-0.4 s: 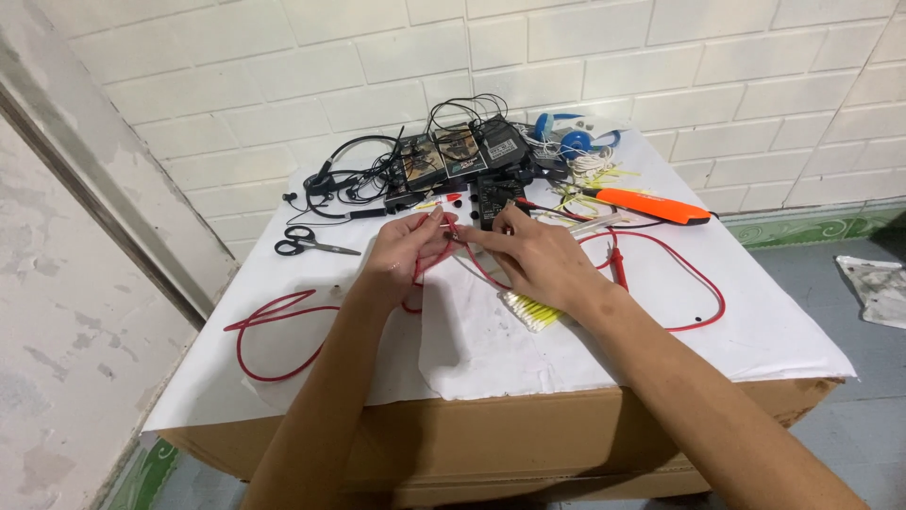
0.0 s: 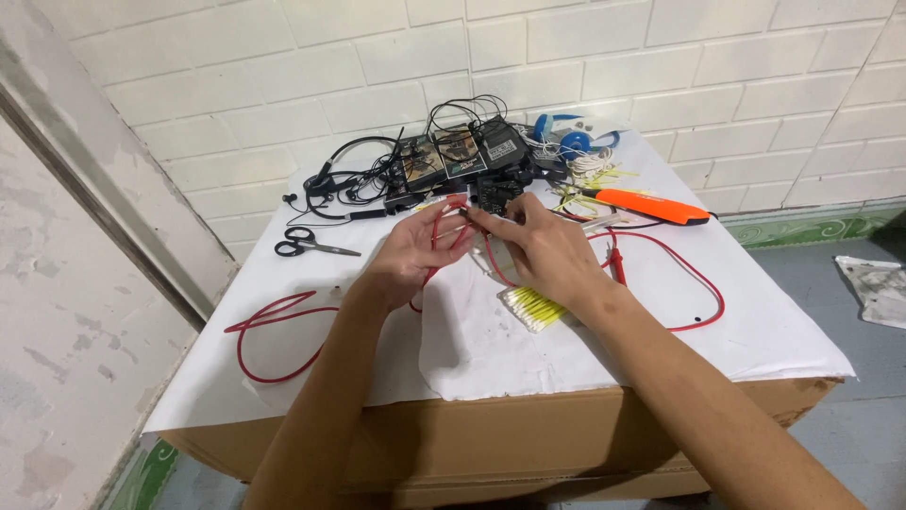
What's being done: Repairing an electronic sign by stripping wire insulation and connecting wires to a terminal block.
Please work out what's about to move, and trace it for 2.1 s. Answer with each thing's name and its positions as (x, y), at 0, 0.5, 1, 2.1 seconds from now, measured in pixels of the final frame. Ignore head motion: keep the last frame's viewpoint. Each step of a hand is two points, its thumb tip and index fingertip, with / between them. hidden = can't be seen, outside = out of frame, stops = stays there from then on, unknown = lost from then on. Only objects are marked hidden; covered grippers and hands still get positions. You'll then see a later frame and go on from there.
long red cable: (444, 215) (441, 209) (442, 236) (440, 226)
left hand: (462, 252)/(462, 198) (448, 236)/(432, 182) (443, 214)/(457, 213) (434, 228)/(445, 254)
right hand: (507, 237)/(472, 216) (501, 251)/(470, 234) (489, 265)/(465, 253) (491, 251)/(463, 230)

